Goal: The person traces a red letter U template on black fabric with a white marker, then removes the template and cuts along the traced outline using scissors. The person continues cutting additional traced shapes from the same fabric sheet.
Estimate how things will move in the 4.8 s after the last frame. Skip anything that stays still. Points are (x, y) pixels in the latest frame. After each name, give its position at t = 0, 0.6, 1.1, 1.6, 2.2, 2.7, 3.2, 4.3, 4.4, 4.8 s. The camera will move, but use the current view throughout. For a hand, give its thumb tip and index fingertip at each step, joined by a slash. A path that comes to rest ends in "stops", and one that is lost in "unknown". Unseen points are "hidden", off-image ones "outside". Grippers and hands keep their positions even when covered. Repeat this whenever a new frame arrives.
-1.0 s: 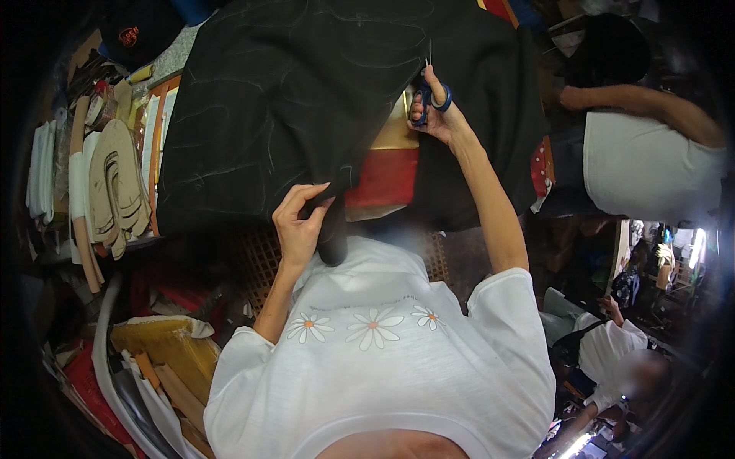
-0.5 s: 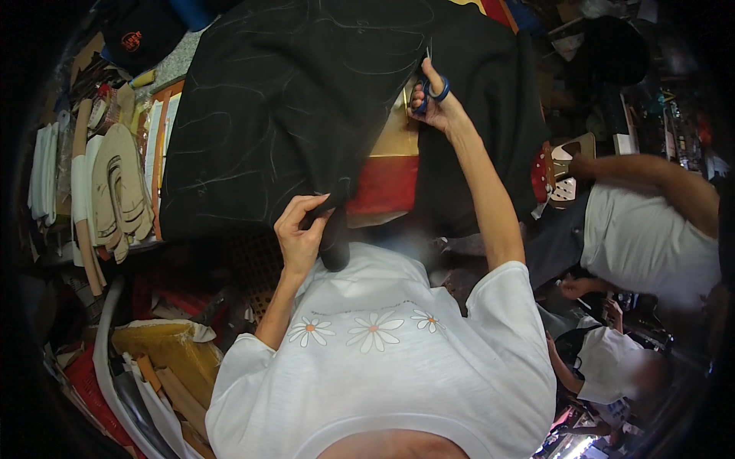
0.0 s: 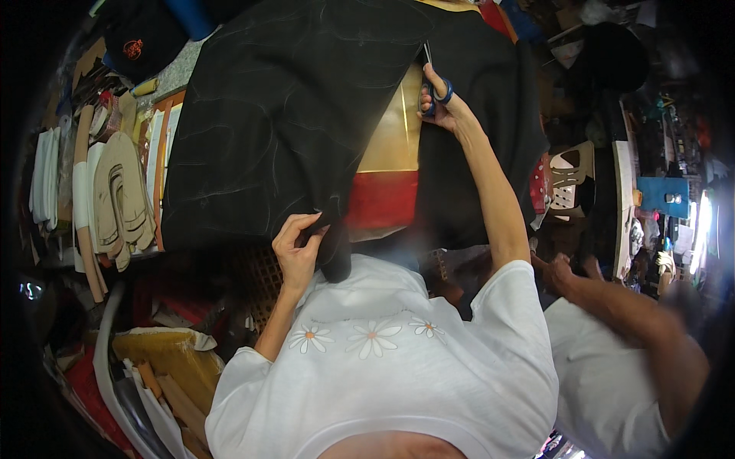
blue-handled scissors: (432, 78) (430, 60) (432, 44) (433, 27) (444, 13) (430, 5) (459, 39) (472, 99) stops
black fabric with white traced outlines: (293, 115) (295, 100) (294, 93) (298, 77) (298, 76) (289, 81) (298, 80) (476, 174) stops
left hand: (320, 229)/(320, 216) (314, 231)/(309, 221) (308, 235)/(300, 226) (308, 241)/(300, 232) (296, 244)/(284, 235) (280, 251)/(272, 243) (318, 228)/(311, 217) (577, 437)/outside (580, 437)/outside (565, 439)/outside
right hand: (430, 62)/(428, 90) (422, 47)/(421, 70) (425, 29)/(423, 54) (434, 12)/(425, 36) (435, 7)/(438, 28) outside/(423, 14) (445, 48)/(455, 65) (439, 123)/(449, 114) stops

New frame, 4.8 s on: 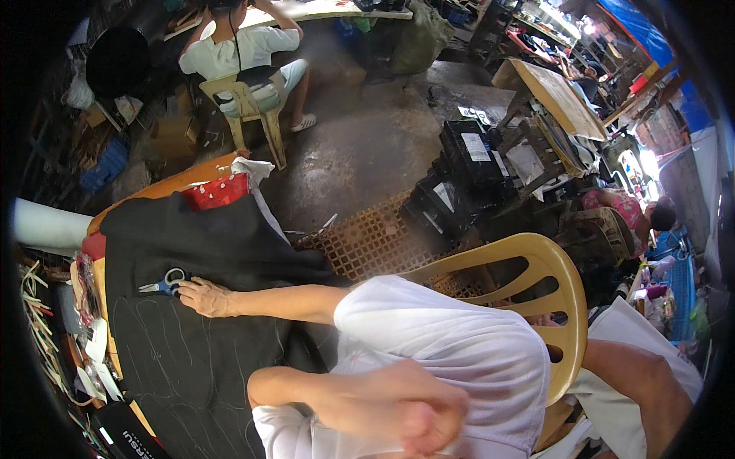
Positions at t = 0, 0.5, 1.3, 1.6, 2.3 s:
black fabric with white traced outlines: (197, 361) (197, 361) outside (248, 456) (251, 456)
left hand: (410, 416)/(426, 450) (217, 393)/(223, 387) outside outside outside
right hand: (192, 307)/(184, 298) (193, 305)/(192, 304) (236, 295)/(223, 286) (264, 286)/(256, 273) (280, 296)/(272, 288)

